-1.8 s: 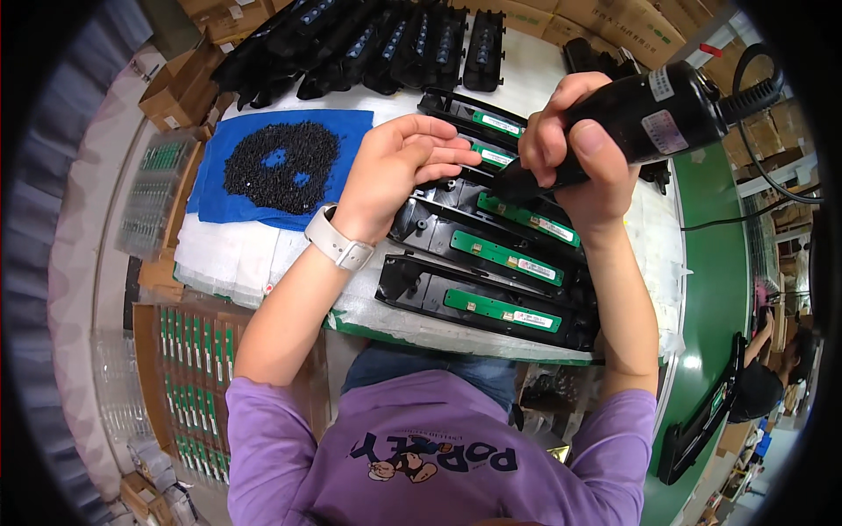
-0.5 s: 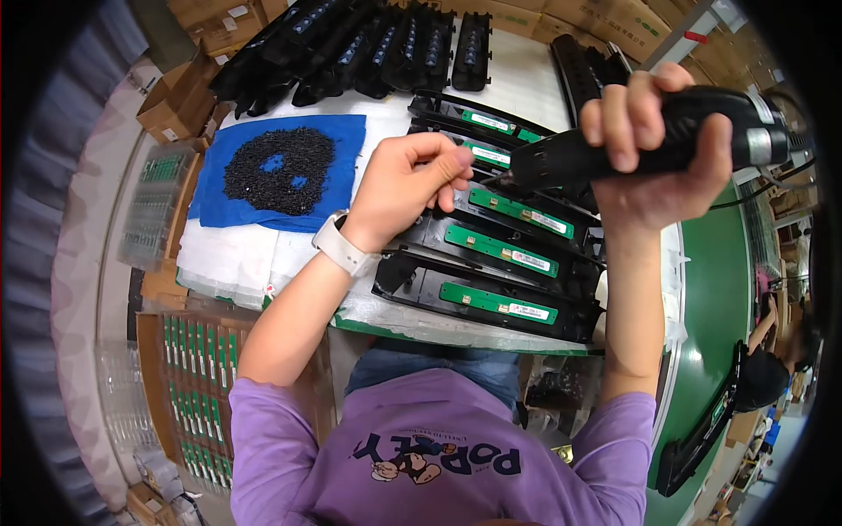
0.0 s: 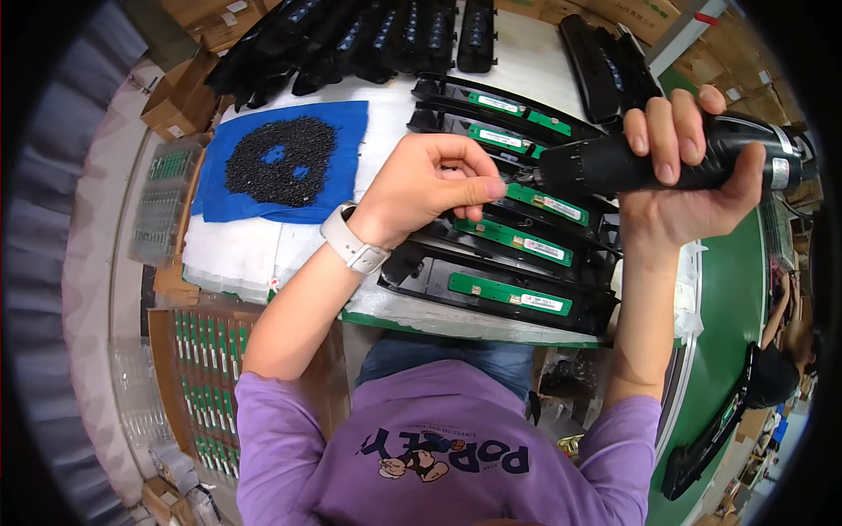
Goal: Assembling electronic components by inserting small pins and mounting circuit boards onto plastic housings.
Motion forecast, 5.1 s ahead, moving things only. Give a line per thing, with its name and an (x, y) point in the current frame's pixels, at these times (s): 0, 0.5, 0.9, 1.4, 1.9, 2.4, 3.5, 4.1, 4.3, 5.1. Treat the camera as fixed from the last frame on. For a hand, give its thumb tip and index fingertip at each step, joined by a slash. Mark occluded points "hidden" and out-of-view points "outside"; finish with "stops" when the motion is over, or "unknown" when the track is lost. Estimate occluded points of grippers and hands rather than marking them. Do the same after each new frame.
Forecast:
black electric screwdriver: (658, 158) (658, 167) (660, 173) (662, 162) (711, 181) (707, 184) (692, 220) (664, 211) (678, 206) (656, 168)
left hand: (497, 184)/(493, 183) (499, 179)/(494, 189) (494, 178)/(492, 186) (483, 138)/(498, 161) (436, 121)/(454, 121) (446, 122)/(465, 149) (504, 174)/(500, 177) (514, 203)/(512, 194) (520, 221)/(509, 192) (495, 256)/(482, 243)
right hand: (764, 159)/(724, 95) (761, 164)/(723, 104) (766, 187)/(718, 120) (755, 154)/(714, 112) (721, 166)/(688, 133) (707, 158)/(686, 139) (795, 271)/(768, 180) (779, 237)/(744, 162) (765, 184)/(715, 142) (599, 162)/(591, 151)

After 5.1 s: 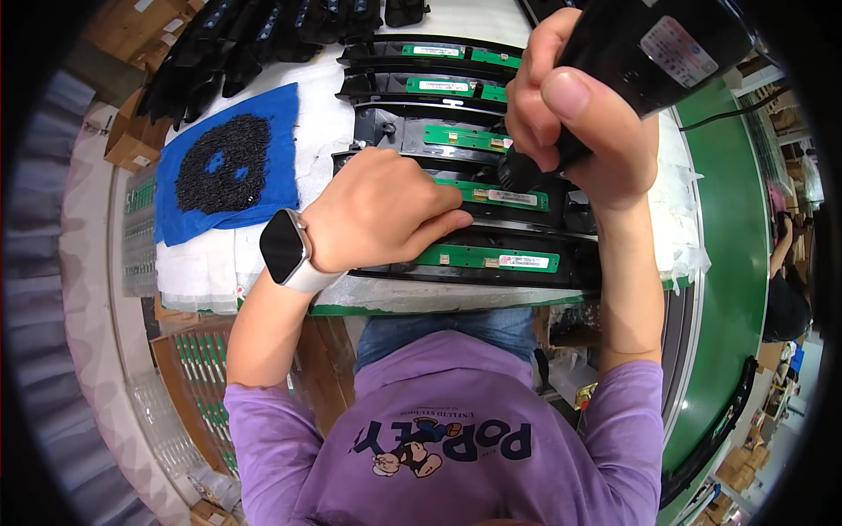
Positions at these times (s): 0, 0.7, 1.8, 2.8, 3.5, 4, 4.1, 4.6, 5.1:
black electric screwdriver: (618, 76) (644, 125) (668, 133) (648, 117) (563, 45) (547, 45) (540, 41) (561, 46) (623, 94)
left hand: (453, 218)/(438, 206) (423, 92)/(491, 118) (462, 161)/(461, 147) (461, 166)/(460, 163) (414, 121)/(429, 110) (429, 119)/(438, 115) (429, 122)/(438, 120) (426, 126)/(438, 121) (437, 140)/(452, 125)
right hand: (533, 79)/(527, 71) (781, 202)/(719, 62) (796, 194)/(755, 93) (778, 126)/(735, 53) (573, 21)/(492, 5) (553, 18)/(481, 11) (521, 22)/(472, 28) (485, 64)/(459, 48) (757, 100)/(690, 34)

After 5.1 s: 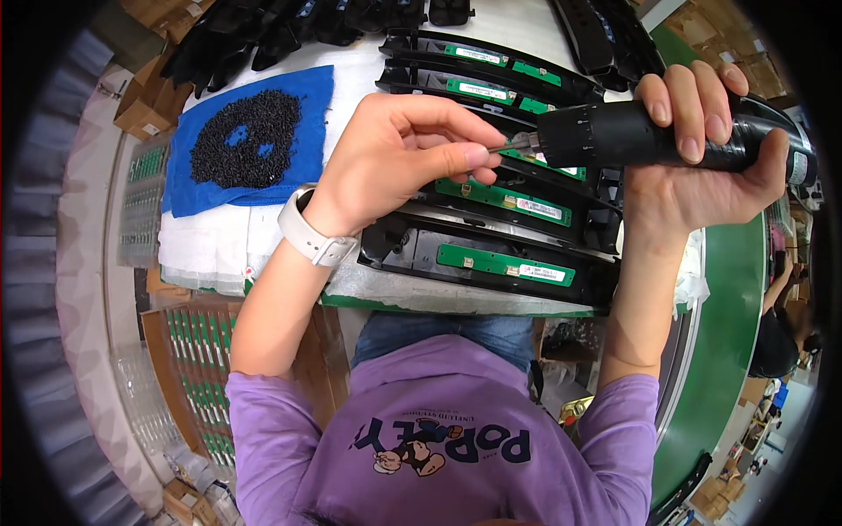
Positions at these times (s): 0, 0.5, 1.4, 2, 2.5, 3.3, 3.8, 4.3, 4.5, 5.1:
black electric screwdriver: (668, 134) (603, 61) (515, 38) (716, 180) (725, 194) (703, 184) (727, 189) (719, 185) (718, 195) (714, 220)
left hand: (482, 147)/(497, 135) (363, 112)/(354, 90) (255, 121)/(242, 126) (443, 140)/(459, 128) (510, 160)/(517, 146) (502, 202)/(513, 188) (484, 156)/(486, 152) (488, 154)/(490, 146) (483, 149)/(490, 137) (508, 180)/(522, 169)
right hand: (785, 163)/(738, 92) outside/(574, 3) (400, 79)/(424, 81) unknown

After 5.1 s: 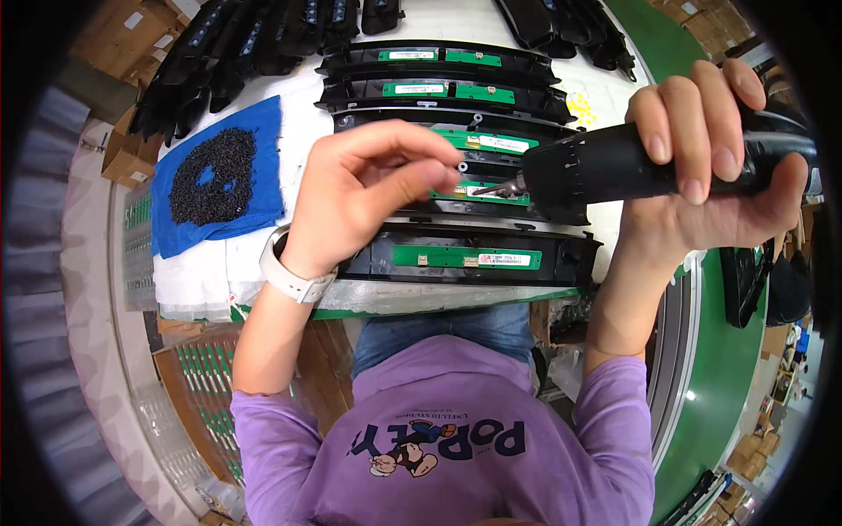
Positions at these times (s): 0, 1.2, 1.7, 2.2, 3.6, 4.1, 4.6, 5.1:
black electric screwdriver: (664, 160) (624, 281) (598, 267) (674, 255) (612, 230) (596, 242) (550, 199) (501, 191)
left hand: (437, 171)/(452, 156) (430, 294)/(450, 267) (439, 282)/(445, 268) (225, 163)/(208, 164) (364, 179)/(392, 185) (370, 174)/(404, 183) (387, 180)/(391, 178) (392, 186)/(395, 186)
right hand: (797, 213)/(745, 94) (646, 405)/(644, 261) (571, 365)/(576, 248) (744, 314)/(721, 207) (751, 431)/(797, 267) (702, 459)/(771, 287) (718, 347)/(640, 109) (536, 272)/(475, 127)

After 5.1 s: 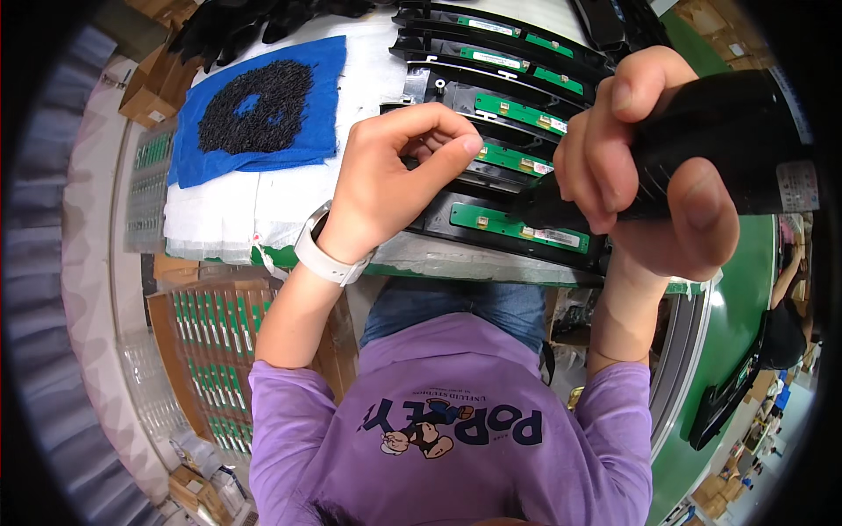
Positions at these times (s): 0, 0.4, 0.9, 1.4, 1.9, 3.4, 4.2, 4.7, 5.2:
black electric screwdriver: (671, 158) (673, 143) (684, 172) (667, 163) (627, 146) (674, 178) (734, 248) (741, 241) (723, 204)
left hand: (472, 144)/(473, 144) (469, 127)/(478, 141) (470, 150)/(475, 147) (470, 194)/(473, 174) (269, 110)/(244, 114) (470, 194)/(477, 173) (481, 249)/(486, 214) (479, 246)/(484, 205) (502, 340)/(515, 312)
right hand: (702, 225)/(642, 102) (619, 199)/(585, 109) (804, 238)/(758, 109) (801, 233)/(771, 126) (661, 202)/(530, 85) (804, 236)/(774, 138) (770, 274)/(736, 192) (731, 272)/(709, 209) (702, 182)/(712, 157)

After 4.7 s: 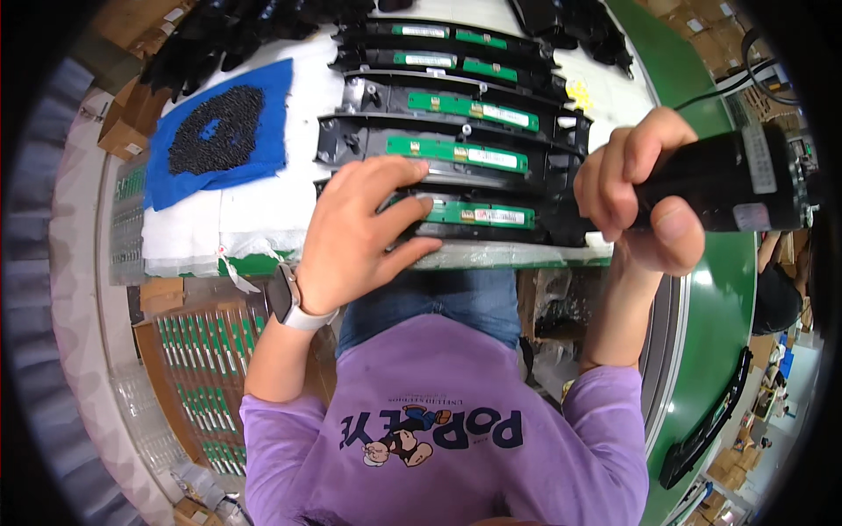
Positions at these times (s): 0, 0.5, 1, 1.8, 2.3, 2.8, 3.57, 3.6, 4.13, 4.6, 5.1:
black electric screwdriver: (684, 184) (681, 168) (663, 184) stops
batch of black plastic housings with green circuit boards: (458, 125) (458, 125) (458, 125) (509, 214) (728, 329) (716, 348) hidden hidden hidden hidden (745, 383)
left hand: (424, 244)/(423, 203) (452, 333)/(459, 303) (474, 255)/(497, 242) (523, 280)/(523, 239) (740, 335)/(731, 320) (701, 214)/(708, 190) (222, 7)/(190, 16) (223, 5)/(192, 14) (217, 8)/(212, 20) (216, 14)/(210, 19) (169, 17)/(189, 1)
right hand: (675, 216)/(641, 159) (652, 149)/(663, 124) (493, 44)/(510, 13) (576, 209)/(532, 183) (742, 338)/(733, 322) (747, 347)/(753, 348) (535, 120)/(533, 97) (528, 119)/(526, 97) (533, 130)/(532, 115) (530, 130)/(530, 117) (493, 125)/(492, 120)

